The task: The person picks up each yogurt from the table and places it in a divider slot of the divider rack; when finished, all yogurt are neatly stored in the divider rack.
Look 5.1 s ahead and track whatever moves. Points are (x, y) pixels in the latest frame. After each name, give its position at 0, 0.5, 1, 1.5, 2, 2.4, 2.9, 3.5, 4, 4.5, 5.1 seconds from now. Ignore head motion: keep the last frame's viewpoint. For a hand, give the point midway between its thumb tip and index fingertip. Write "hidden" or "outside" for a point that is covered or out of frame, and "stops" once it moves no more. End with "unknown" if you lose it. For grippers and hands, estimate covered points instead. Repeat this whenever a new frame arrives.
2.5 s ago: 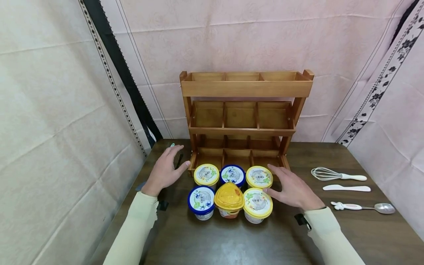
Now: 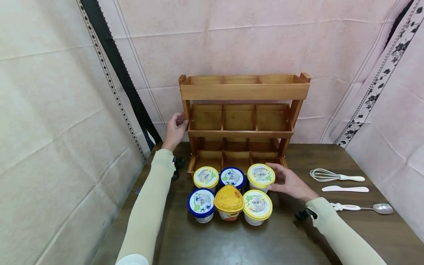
white yogurt cup with round yellow lid: (261, 177) (264, 172) (267, 162) (269, 159) (266, 162) stops
right hand: (265, 175) (269, 168) (273, 159) (275, 156) (271, 162) (272, 162) (271, 154) (257, 167) (255, 188) (257, 201) (257, 204)

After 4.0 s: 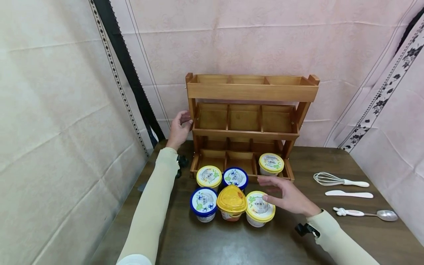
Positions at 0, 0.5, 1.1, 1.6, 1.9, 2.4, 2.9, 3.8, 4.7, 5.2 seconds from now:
white yogurt cup with round yellow lid: (260, 209) (260, 209) (261, 208) (265, 199) (266, 189) (264, 175) (258, 163) (243, 156) (239, 158) (239, 157)
right hand: (258, 189) (260, 202) (260, 206) (266, 196) (267, 187) (266, 172) (259, 160) (243, 154) stops

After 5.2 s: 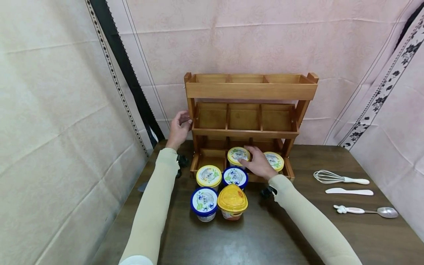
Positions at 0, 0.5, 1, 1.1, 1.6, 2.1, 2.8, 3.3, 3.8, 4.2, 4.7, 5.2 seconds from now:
white yogurt cup with blue lid: (235, 177) (235, 177) (235, 177) (235, 177) (235, 177) (237, 178) (236, 179) (237, 172) (231, 165) (227, 158) (220, 152) (214, 150)
right hand: (240, 153) (240, 154) (236, 166) (236, 169) (235, 186) (240, 178) (238, 179) (239, 171) (233, 162) (229, 156) (221, 151) (216, 149)

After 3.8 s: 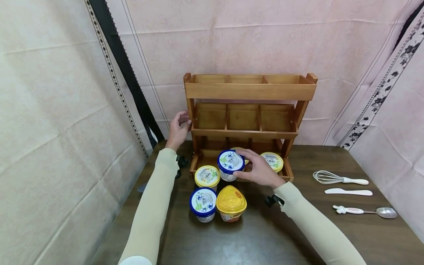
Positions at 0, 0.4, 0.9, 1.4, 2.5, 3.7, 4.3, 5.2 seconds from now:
white yogurt cup with blue lid: (231, 165) (226, 158) (219, 153) (213, 151) (209, 155) stops
right hand: (233, 162) (228, 156) (221, 151) (215, 149) (209, 155) (214, 153) (224, 168) (231, 197)

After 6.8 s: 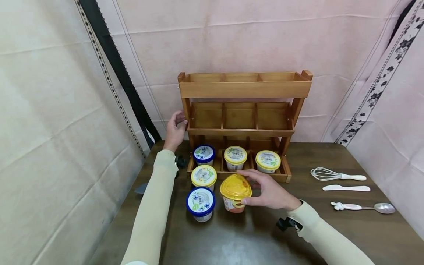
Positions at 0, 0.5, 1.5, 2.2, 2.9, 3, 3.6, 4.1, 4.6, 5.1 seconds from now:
yogurt cup with triangular yellow lid: (235, 193) (240, 175) (263, 129) (276, 114) stops
right hand: (238, 186) (242, 170) (267, 125) (280, 112) (279, 112) (278, 112) (281, 113) (273, 125) (245, 145) (224, 159)

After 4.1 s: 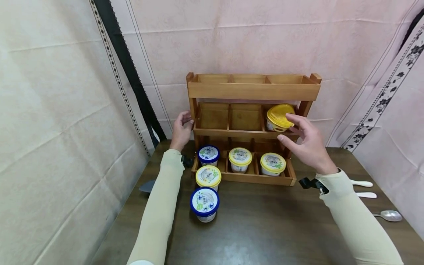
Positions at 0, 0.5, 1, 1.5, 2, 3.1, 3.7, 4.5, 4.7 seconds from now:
white yogurt cup with round yellow lid: (208, 177) (208, 177) (208, 177) (208, 177) (208, 178) (211, 171) (224, 147) (244, 116) (245, 113)
right hand: (281, 127) (251, 146) (230, 160) (218, 170) (211, 176) (214, 169) (227, 147) (247, 115) (247, 113)

